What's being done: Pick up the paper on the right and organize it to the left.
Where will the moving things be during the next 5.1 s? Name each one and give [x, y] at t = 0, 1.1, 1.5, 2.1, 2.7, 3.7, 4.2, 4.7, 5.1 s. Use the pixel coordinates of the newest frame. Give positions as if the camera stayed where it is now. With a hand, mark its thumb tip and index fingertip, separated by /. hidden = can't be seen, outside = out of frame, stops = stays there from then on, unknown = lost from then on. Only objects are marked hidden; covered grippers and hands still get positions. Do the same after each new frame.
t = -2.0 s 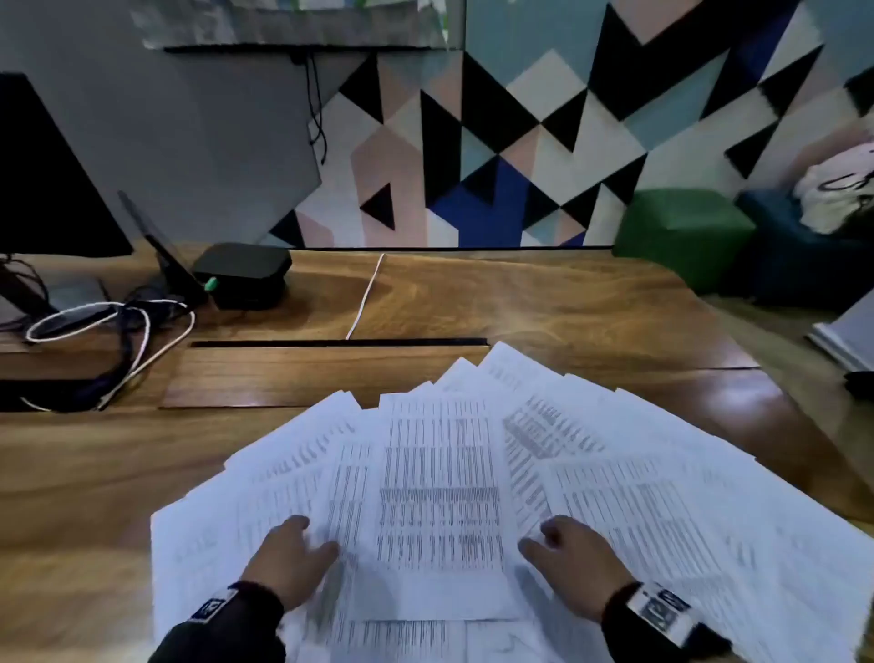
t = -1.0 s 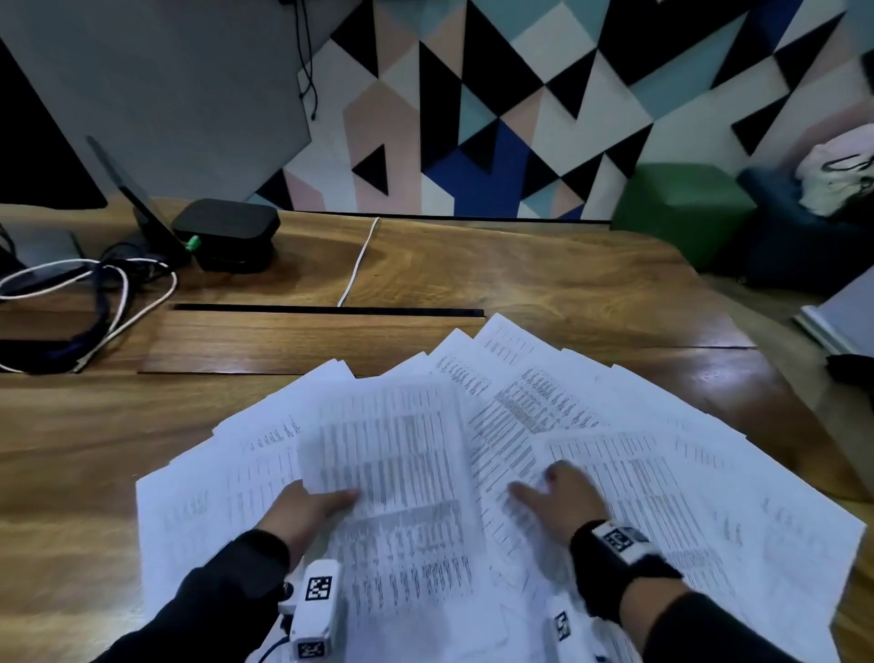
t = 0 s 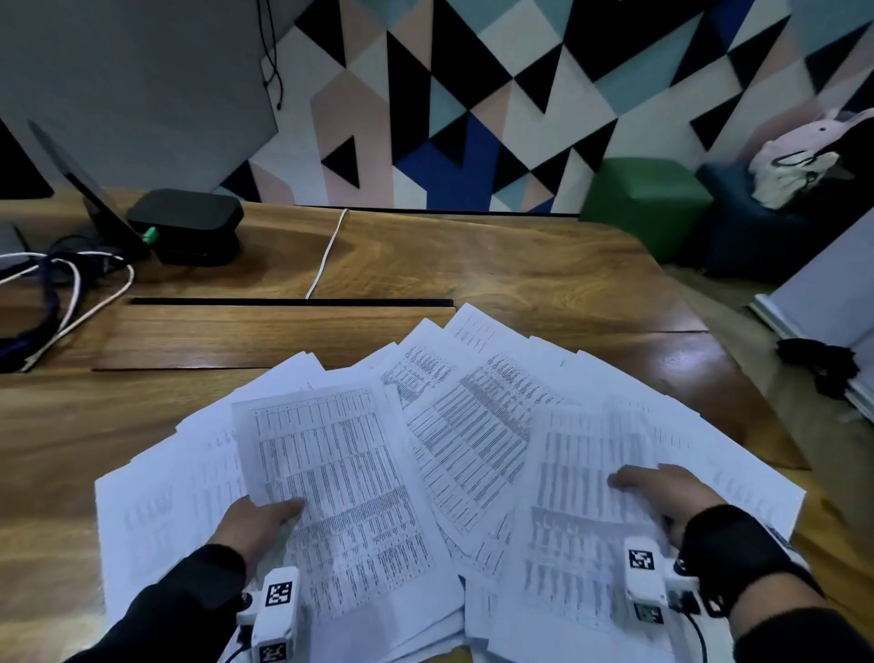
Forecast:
stack of printed sheets: [341, 517] [346, 520] [346, 518] [316, 497] [400, 513] [366, 528] [373, 530] [387, 528] [355, 505]
printed paper sheet: [580, 526] [491, 455] [467, 443] [488, 401] hidden hidden hidden hidden hidden
bunch of printed sheets: hidden hidden hidden hidden [549, 459] [618, 525] [550, 498] [638, 380] [499, 449]
left hand: [304, 500]/[300, 505] [303, 511]/[301, 510] [305, 507]/[304, 507] [307, 503]/[307, 504] [353, 500]/[346, 496] [297, 518]/[294, 520] [313, 519]/[308, 518] [321, 515]/[317, 512] [341, 503]/[348, 498]
right hand: [610, 486]/[627, 495] [510, 461]/[541, 480] [514, 447]/[524, 446] [535, 412]/[518, 401] [440, 459]/[461, 463] [653, 528]/[678, 540] [586, 511]/[607, 514] [686, 401]/[680, 392] [548, 434]/[547, 434]

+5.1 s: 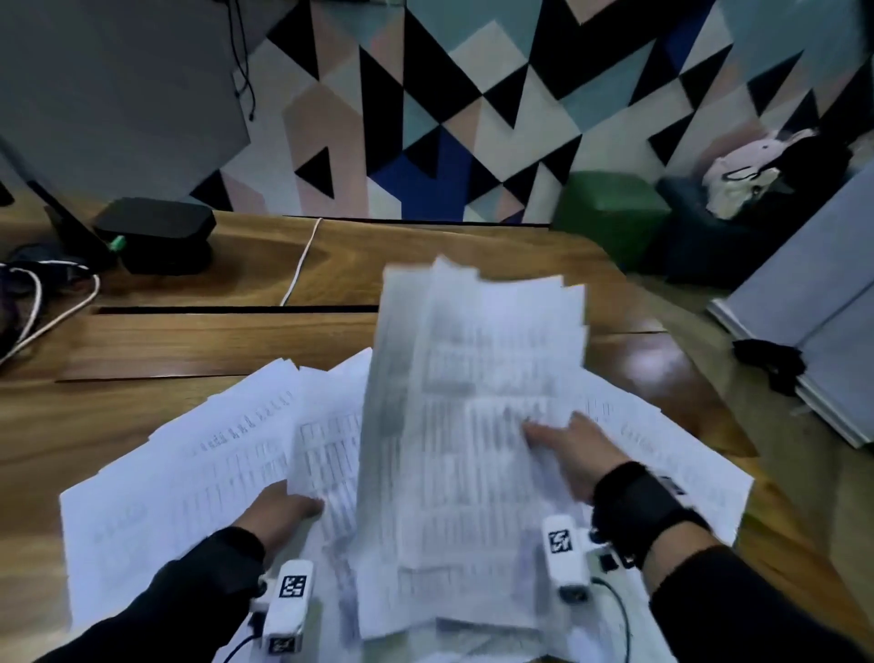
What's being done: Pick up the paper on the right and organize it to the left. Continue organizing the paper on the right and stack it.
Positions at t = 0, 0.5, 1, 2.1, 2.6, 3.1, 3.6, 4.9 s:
stack of printed sheets: [332, 506] [399, 515] [330, 508] [337, 521] [368, 513] [337, 544] [398, 492] [361, 507]
bunch of printed sheets: [433, 378] [433, 378] [433, 378] [457, 359] [584, 276] [424, 399] hidden hidden
bunch of printed sheets: hidden [656, 462] [656, 462] [656, 462] [656, 462] [656, 462] [656, 462] [643, 497]
left hand: [318, 505]/[325, 500] [357, 472]/[350, 486] [259, 505]/[249, 519] [263, 527]/[258, 525] [307, 507]/[299, 500] [315, 490]/[312, 495] [340, 461]/[331, 482] [303, 503]/[299, 505]
right hand: [517, 428]/[516, 429] [435, 497]/[444, 500] [552, 492]/[596, 496] [500, 397]/[497, 394] [593, 331]/[561, 330] [477, 420]/[477, 414] [484, 445]/[487, 457] [640, 502]/[690, 555]

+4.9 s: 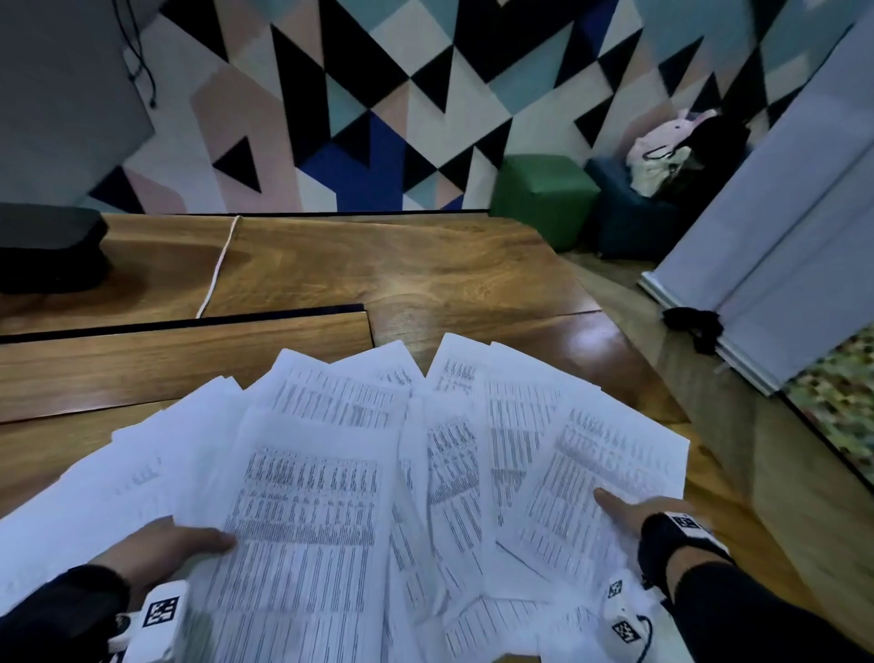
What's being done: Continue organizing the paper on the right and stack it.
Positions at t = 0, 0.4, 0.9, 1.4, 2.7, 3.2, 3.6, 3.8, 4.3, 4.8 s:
stack of printed sheets: [303, 533] [304, 535] [329, 533] [328, 531] [336, 525] [339, 514] [342, 519] [342, 522] [363, 514] [352, 522]
bunch of printed sheets: [587, 485] [579, 486] [577, 497] [546, 492] [589, 372] [559, 440] [606, 306] [606, 256] [387, 517] hidden
left hand: [233, 542]/[230, 543] [239, 541]/[218, 545] [267, 526]/[258, 523] [261, 525]/[256, 523] [269, 527]/[257, 529] [275, 506]/[265, 511] [267, 512]/[267, 513] [272, 513]/[269, 509] [267, 536]/[271, 539] [285, 519]/[276, 526]
right hand: [588, 483]/[636, 525] [593, 508]/[622, 517] [579, 497]/[623, 516] [565, 496]/[605, 505] [622, 410]/[619, 403] [605, 431]/[605, 431] [644, 350]/[639, 354] [599, 315]/[600, 312] [441, 500]/[458, 482] [400, 498]/[415, 481]

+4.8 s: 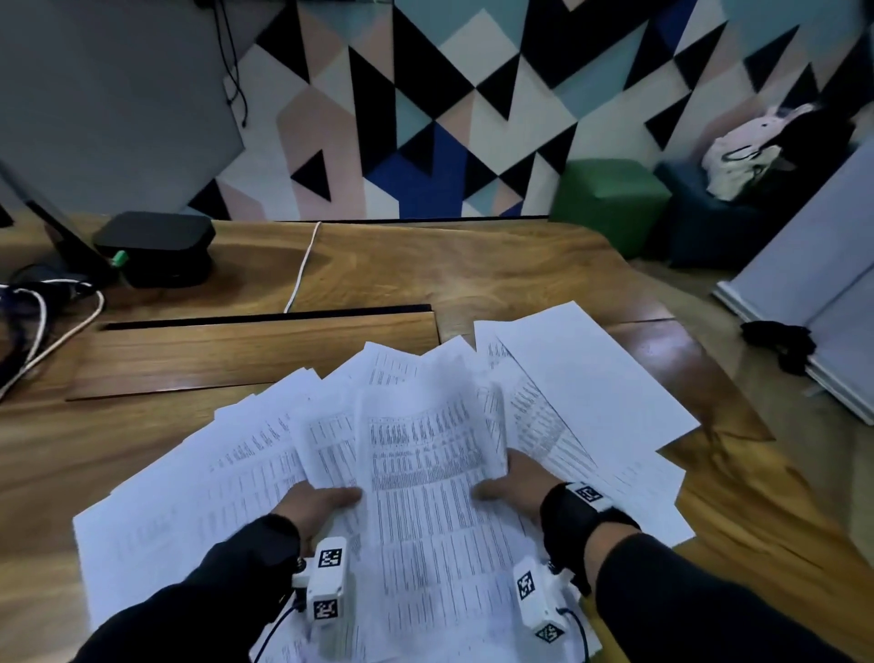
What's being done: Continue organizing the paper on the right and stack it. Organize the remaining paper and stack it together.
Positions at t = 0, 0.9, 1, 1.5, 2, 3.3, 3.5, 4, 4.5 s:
stack of printed sheets: [421, 506] [383, 510] [382, 510] [382, 517] [383, 520] [386, 513] [386, 515] [390, 512] [357, 515]
bunch of printed sheets: [580, 403] [580, 403] [580, 403] [576, 408] [573, 404] [548, 420] [548, 426] [558, 284] [504, 451]
left hand: [362, 496]/[352, 503] [326, 494]/[310, 506] [322, 496]/[306, 511] [323, 499]/[305, 527] [329, 501]/[302, 524] [331, 502]/[299, 525] [334, 495]/[296, 520] [334, 493]/[294, 500] [329, 498]/[300, 496]
right hand: [467, 488]/[479, 474] [569, 452]/[576, 440] [577, 452]/[585, 446] [584, 446]/[591, 442] [611, 390]/[623, 404] [562, 426]/[581, 420] [555, 427]/[568, 422] [573, 316]/[572, 324] [534, 430]/[538, 421]

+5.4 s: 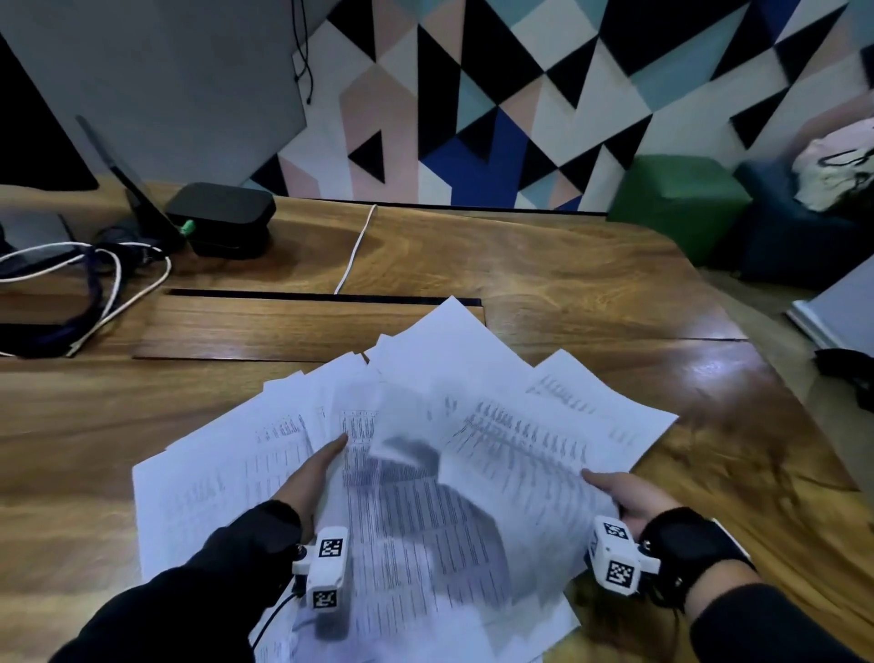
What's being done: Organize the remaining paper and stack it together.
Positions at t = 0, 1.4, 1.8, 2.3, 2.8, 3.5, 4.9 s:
stack of printed sheets: [410, 526] [420, 524] [437, 530] [472, 526] [448, 491] [418, 504] [416, 486]
bunch of printed sheets: [533, 458] [514, 490] [525, 508] hidden hidden hidden hidden
left hand: [352, 443]/[352, 465] [358, 459]/[348, 476] [354, 465]/[340, 474] [357, 466]/[353, 479] [356, 465]/[359, 471] [371, 485]/[356, 485] [374, 460]/[357, 471]
right hand: [581, 478]/[569, 493] [618, 476]/[612, 474] [588, 447]/[581, 453] [548, 448]/[551, 473] [517, 441]/[515, 432] [464, 483]/[480, 459] [356, 534]/[373, 544]

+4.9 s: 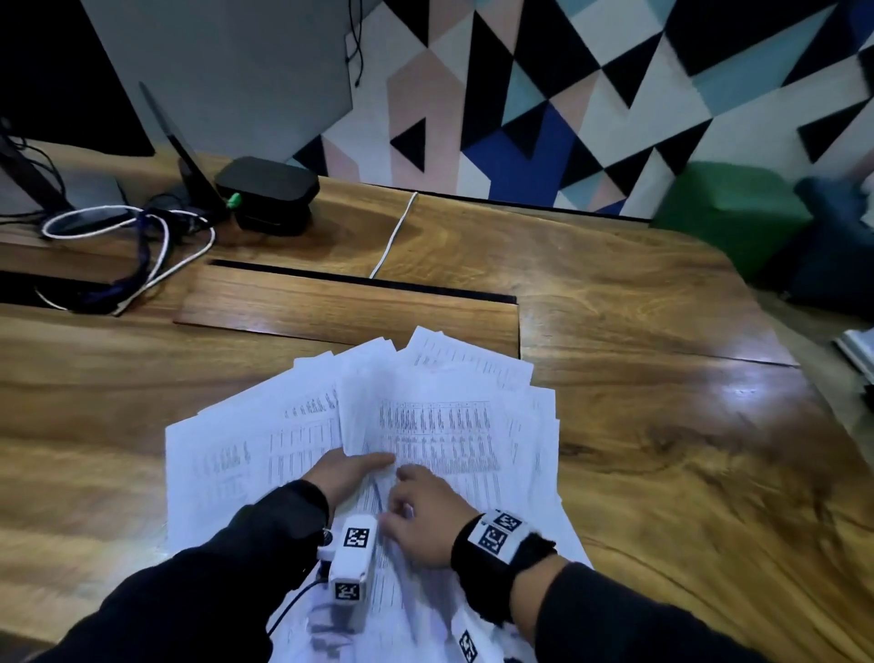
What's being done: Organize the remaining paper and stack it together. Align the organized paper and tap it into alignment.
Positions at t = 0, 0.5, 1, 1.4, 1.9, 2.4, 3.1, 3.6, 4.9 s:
stack of printed sheets: [437, 478] [327, 370] [283, 298] [371, 394] [373, 497] [374, 492] [399, 498] [401, 560] [342, 492]
spread of printed sheets: [253, 458] [426, 517] [457, 505] [585, 528] [575, 519] [575, 509] [621, 587] [621, 587] [567, 498]
pair of printed sheets: hidden hidden hidden [531, 482] [528, 496] [532, 490] [650, 345] [487, 330] hidden
left hand: [399, 448]/[380, 456] [310, 340]/[319, 325] [228, 256]/[257, 246] [314, 353]/[333, 356] [311, 470]/[298, 473] [310, 470]/[300, 461] [342, 465]/[341, 458] [349, 471]/[338, 470] [306, 455]/[297, 447]
right hand: [376, 520]/[392, 531] [470, 532]/[466, 493] [372, 591]/[380, 499] [505, 533]/[543, 473] [552, 501]/[614, 494] [554, 485]/[609, 475] [671, 368]/[670, 350] [567, 329]/[545, 309] [546, 458]/[604, 420]

